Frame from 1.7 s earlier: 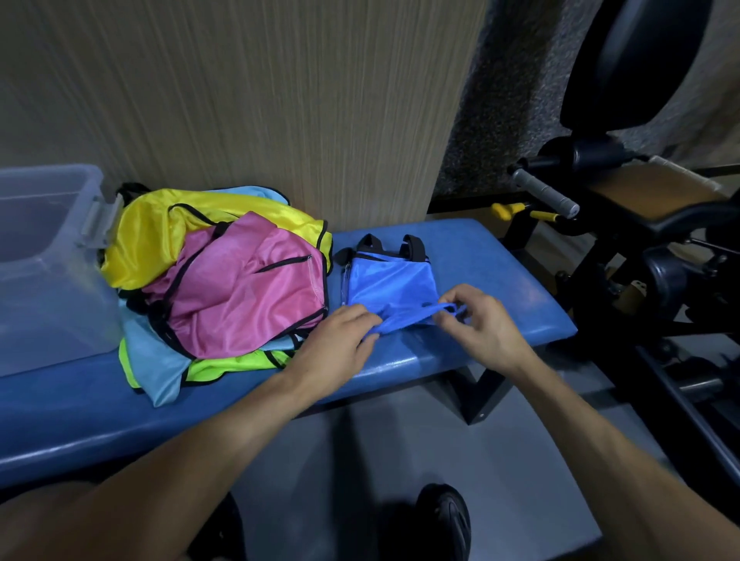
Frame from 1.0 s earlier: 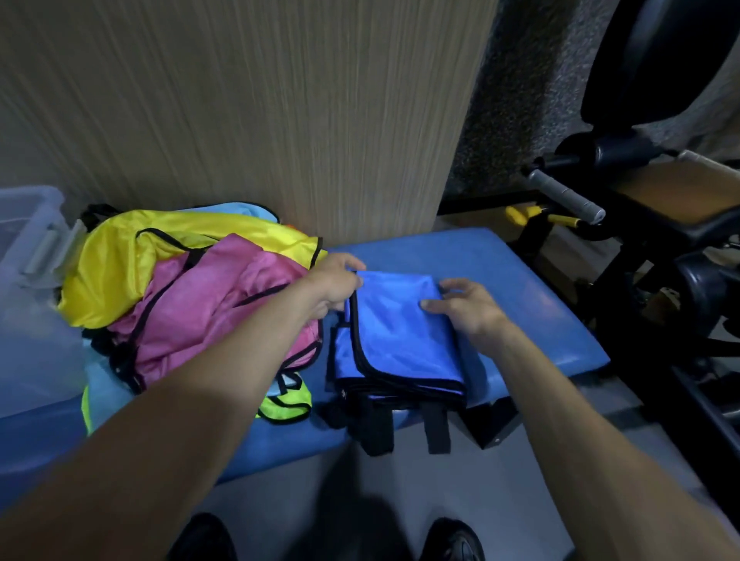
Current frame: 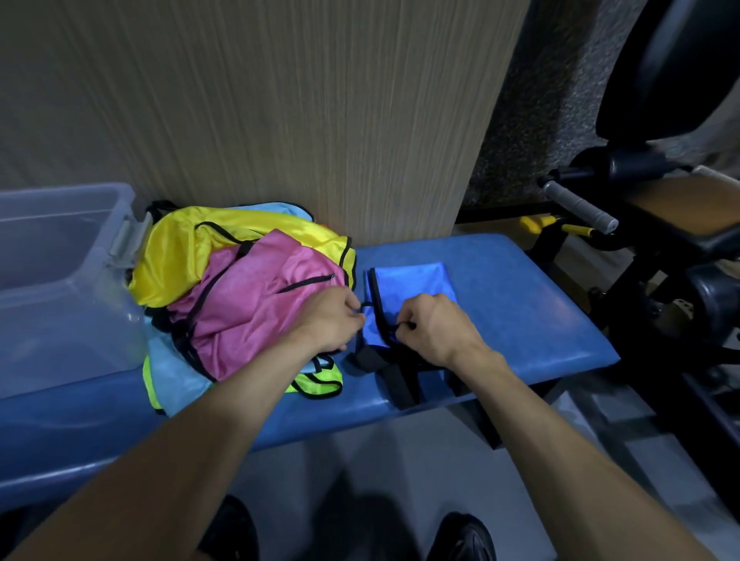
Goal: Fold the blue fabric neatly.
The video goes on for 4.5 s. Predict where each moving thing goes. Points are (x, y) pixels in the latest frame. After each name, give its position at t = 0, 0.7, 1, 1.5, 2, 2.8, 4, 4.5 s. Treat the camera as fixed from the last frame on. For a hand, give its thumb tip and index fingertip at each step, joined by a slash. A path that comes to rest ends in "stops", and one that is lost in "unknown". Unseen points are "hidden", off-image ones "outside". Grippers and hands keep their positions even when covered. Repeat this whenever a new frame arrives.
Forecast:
royal blue fabric bib: (399, 303) (406, 307) (415, 318) (417, 313) (413, 307) (412, 320) (413, 318) (417, 322)
left hand: (361, 316)/(361, 314) (369, 309)/(355, 331) (389, 306)/(372, 315) (430, 361)/(447, 348) (430, 369)/(425, 369) (392, 381)/(357, 362) (379, 400)/(399, 387) (389, 334)/(388, 342)
right hand: (406, 330)/(403, 330) (395, 360)/(396, 344) (456, 380)/(435, 342) (470, 390)/(448, 372) (444, 338)/(455, 351) (442, 342)/(446, 349) (427, 391)/(418, 347) (428, 392)/(414, 362)

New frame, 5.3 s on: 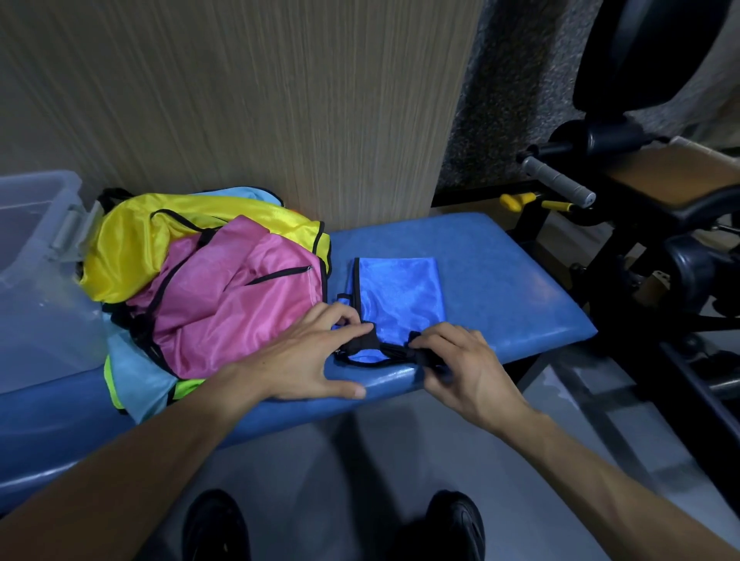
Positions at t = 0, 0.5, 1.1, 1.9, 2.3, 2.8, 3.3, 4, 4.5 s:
royal blue fabric bib: (395, 307) (405, 345) (408, 337) (409, 342) (414, 342) (403, 339) (405, 340) (409, 340) (414, 337)
left hand: (367, 387)/(373, 327) (364, 329)/(333, 346) (371, 291)/(353, 326) (367, 305)/(394, 305) (415, 310)/(407, 311) (396, 293)/(405, 300) (405, 321)/(402, 312) (408, 320)/(398, 314) (407, 296)/(405, 291)
right hand: (428, 370)/(414, 347) (439, 349)/(439, 346) (445, 313)/(451, 328) (442, 326)/(442, 316) (445, 325)/(433, 315) (437, 329)/(434, 316) (434, 327)/(435, 317) (424, 320)/(427, 316) (418, 315)/(423, 305)

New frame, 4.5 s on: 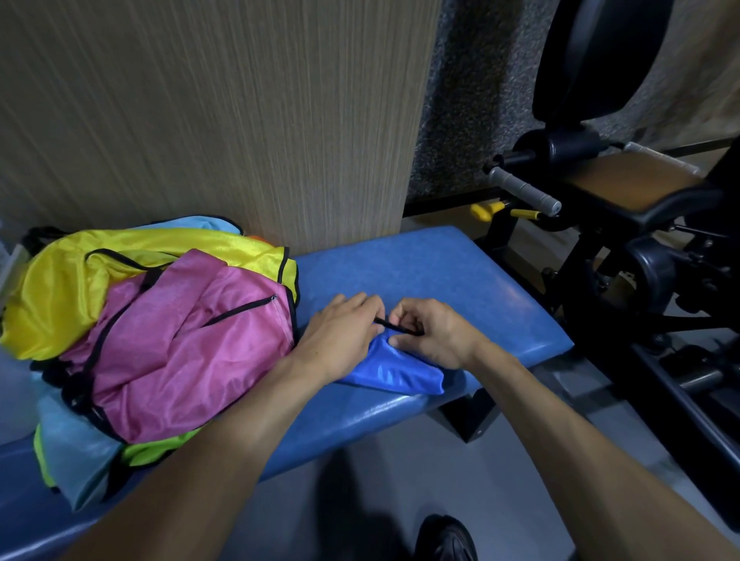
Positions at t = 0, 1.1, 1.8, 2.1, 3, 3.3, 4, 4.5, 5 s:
royal blue fabric bib: (390, 367) (404, 367) (401, 352) (398, 351) (373, 348) (372, 347) (366, 356) (389, 366) (374, 272)
left hand: (380, 323)/(378, 317) (395, 332)/(383, 331) (385, 311)/(375, 316) (377, 312)/(372, 324) (357, 307)/(351, 313) (351, 311)/(340, 313) (333, 335)/(318, 360) (346, 316)/(338, 336) (335, 268)/(333, 255)
right hand: (393, 343)/(397, 333) (436, 356)/(442, 350) (431, 327)/(434, 332) (439, 325)/(434, 332) (436, 323)/(435, 315) (430, 317)/(430, 320) (360, 320)/(383, 321) (364, 329)/(397, 323) (392, 262)/(398, 276)

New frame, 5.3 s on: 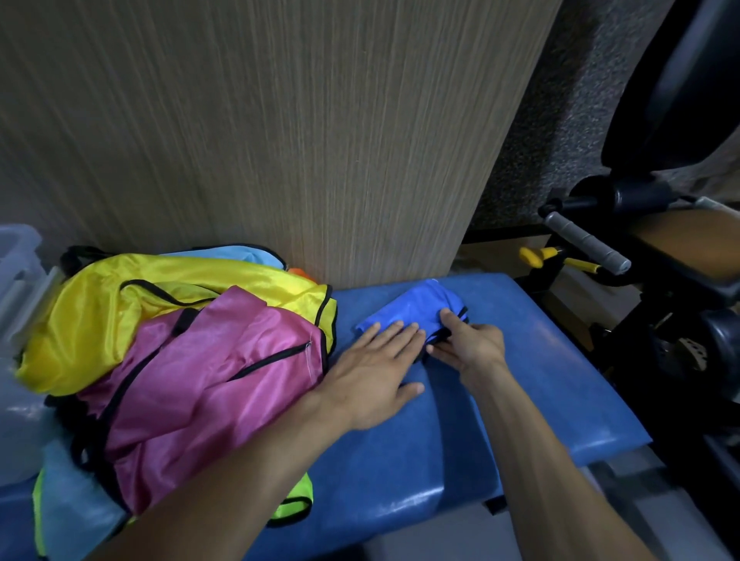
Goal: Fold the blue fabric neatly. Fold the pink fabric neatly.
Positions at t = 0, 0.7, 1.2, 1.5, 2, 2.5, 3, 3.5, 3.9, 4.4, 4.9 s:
royal blue fabric bib: (412, 313) (381, 301) (416, 293) (416, 285) (396, 312) stops
pink fabric bib: (202, 387) (202, 387) (202, 387) (202, 387) (202, 387) (202, 387) (194, 398) (247, 410) (263, 418) (290, 421) (330, 416)
left hand: (424, 377)/(425, 326) (409, 363)/(409, 331) (406, 307)/(400, 277) (399, 297)/(386, 275) (397, 288)/(388, 263) (217, 389)/(194, 365) (72, 260)/(78, 260) (81, 267)/(98, 261) (273, 424)/(269, 352) (231, 362)/(217, 354) (238, 385)/(238, 336)
right hand: (441, 312)/(445, 330) (401, 298)/(406, 287) (429, 312)/(424, 286) (437, 293)/(431, 268) (418, 292)/(420, 265) (248, 396)/(268, 326) (301, 392)/(303, 403) (444, 312)/(436, 312) (438, 275)/(438, 292) (476, 307)/(466, 296) (555, 308)/(546, 291)

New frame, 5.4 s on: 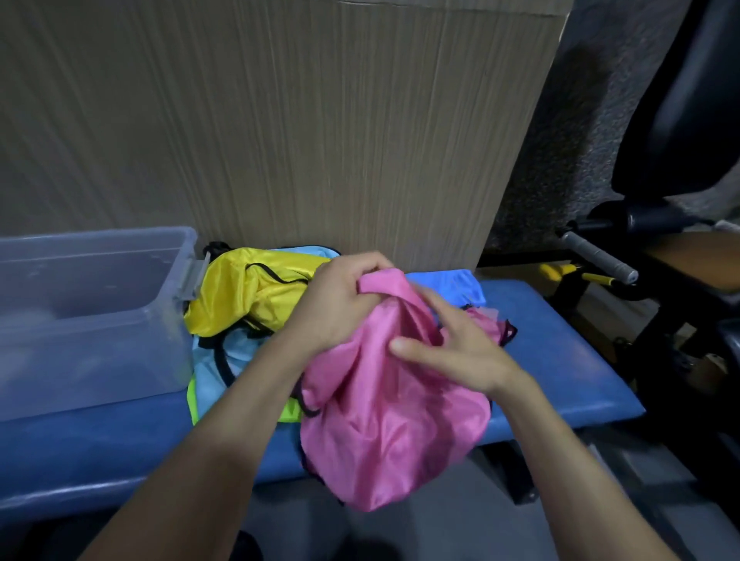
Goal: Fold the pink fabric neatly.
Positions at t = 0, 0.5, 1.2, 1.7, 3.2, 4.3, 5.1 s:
pink fabric bib: (391, 393) (432, 383) (446, 388) (460, 381) (434, 386) (329, 353) (325, 367)
left hand: (382, 297)/(395, 289) (358, 370)/(359, 367) (357, 320)/(351, 320) (346, 358)/(380, 315) (371, 295)/(375, 295) outside (409, 21)/(357, 40)
right hand: (392, 342)/(396, 304) (469, 288)/(453, 281) (471, 314)/(499, 301) (357, 347)/(372, 329) (440, 313)/(413, 276) outside/(508, 84) (386, 143)/(434, 203)

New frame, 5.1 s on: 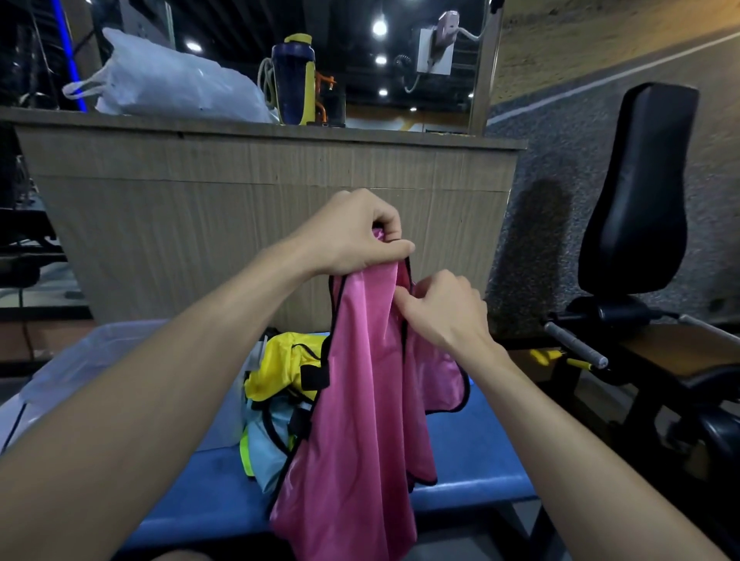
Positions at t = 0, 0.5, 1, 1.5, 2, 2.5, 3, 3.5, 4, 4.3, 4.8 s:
pink fabric bib: (364, 405) (358, 402) (343, 414) (330, 414) (321, 414) (328, 407) (405, 401) (376, 410) (383, 421) (386, 423) (378, 430)
left hand: (408, 245)/(386, 253) (333, 243)/(312, 244) (339, 254)/(318, 256) (347, 247)/(324, 244) (332, 248)/(311, 249) (295, 245)/(278, 249) (278, 273)/(266, 272) (271, 261)/(267, 267) (279, 276)/(285, 268) (278, 280)/(285, 277) (261, 293)/(266, 292)
right hand: (397, 285)/(423, 315) (461, 353)/(459, 365) (438, 365)/(425, 374) (383, 417)/(395, 414) (370, 416)/(379, 407) (440, 354)/(444, 366) (507, 257)/(513, 256) (516, 275)/(507, 268) (511, 282)/(507, 276) (501, 294)/(512, 299) (497, 292)/(503, 291)

